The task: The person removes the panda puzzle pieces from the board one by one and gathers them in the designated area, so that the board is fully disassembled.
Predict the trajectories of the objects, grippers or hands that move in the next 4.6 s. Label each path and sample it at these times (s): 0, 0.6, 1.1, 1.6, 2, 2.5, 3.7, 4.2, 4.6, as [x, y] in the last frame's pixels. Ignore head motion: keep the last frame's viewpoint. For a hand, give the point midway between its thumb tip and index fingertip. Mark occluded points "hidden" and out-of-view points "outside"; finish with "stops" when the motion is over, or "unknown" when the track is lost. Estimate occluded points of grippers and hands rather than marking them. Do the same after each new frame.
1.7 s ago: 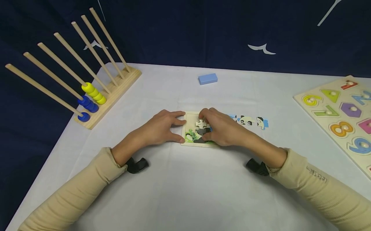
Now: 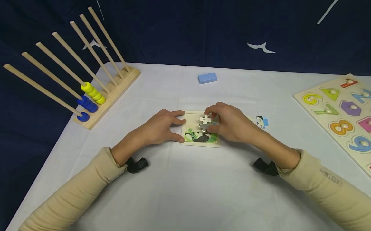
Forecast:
white and black panda body puzzle piece: [205, 123] [219, 126] [231, 130] [237, 133] [244, 133] [248, 134] [247, 133] hidden hidden
right hand: [210, 123] [224, 127] [236, 131] [243, 134] [250, 134] [254, 135] [248, 134] [231, 132] [216, 131]

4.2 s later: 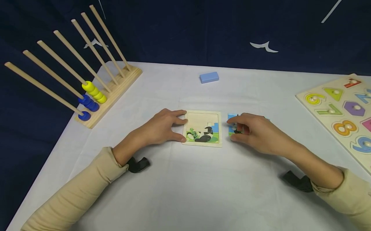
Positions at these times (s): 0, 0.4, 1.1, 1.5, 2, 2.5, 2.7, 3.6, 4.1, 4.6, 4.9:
blue and black edge puzzle piece: [213, 128] [213, 128] [214, 129] [213, 128] [213, 127] [213, 127] [213, 127] [220, 130] [230, 129] [248, 132] [260, 134]
right hand: [233, 132] [218, 130] [214, 132] [214, 132] [215, 129] [216, 127] [216, 127] [223, 131] [233, 131] [251, 135] [262, 137]

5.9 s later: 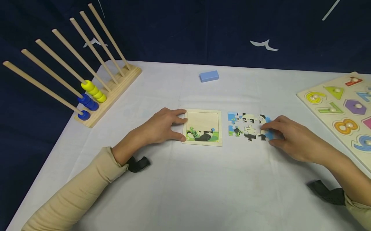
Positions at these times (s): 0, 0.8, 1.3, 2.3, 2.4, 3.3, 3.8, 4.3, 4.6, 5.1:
green and white bamboo corner puzzle piece: [191, 135] [191, 135] [191, 135] [191, 135] [191, 135] [192, 133] [192, 133] [192, 132] [195, 133] [203, 136]
right hand: [269, 137] [267, 136] [247, 137] [198, 139] [197, 138] [196, 137] [195, 136] [196, 133] [198, 133] [206, 137]

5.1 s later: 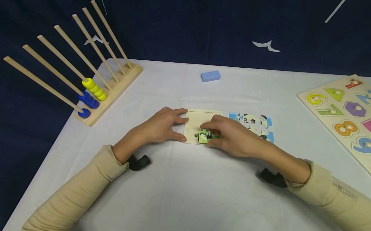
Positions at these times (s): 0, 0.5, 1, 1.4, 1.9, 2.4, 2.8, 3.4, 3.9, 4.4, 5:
green and white bamboo corner puzzle piece: [205, 136] [217, 138] [230, 142] [235, 145] stops
right hand: [208, 137] [220, 138] [233, 143] [238, 146] [238, 146] [239, 145] [239, 145] [223, 141] [210, 140] [211, 140] [214, 137]

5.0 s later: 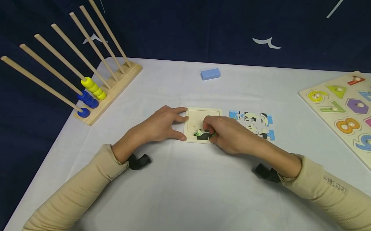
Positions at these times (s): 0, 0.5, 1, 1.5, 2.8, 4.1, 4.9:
black panda leg puzzle piece: [202, 135] [202, 134] [201, 134] [202, 133] [222, 136] [252, 147] [251, 147]
right hand: [214, 136] [213, 136] [211, 133] [211, 133] [230, 138] [260, 147] [260, 146]

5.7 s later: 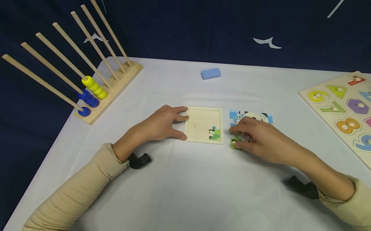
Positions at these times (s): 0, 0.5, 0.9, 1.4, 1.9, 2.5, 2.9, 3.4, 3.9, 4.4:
green grass corner puzzle piece: [215, 134] [214, 134] [215, 134] [213, 134] [212, 134] [216, 134] [225, 133] [244, 137] [267, 146] [270, 149]
right hand: [236, 140] [218, 136] [219, 135] [218, 134] [217, 135] [221, 134] [230, 134] [248, 138] [272, 146] [275, 150]

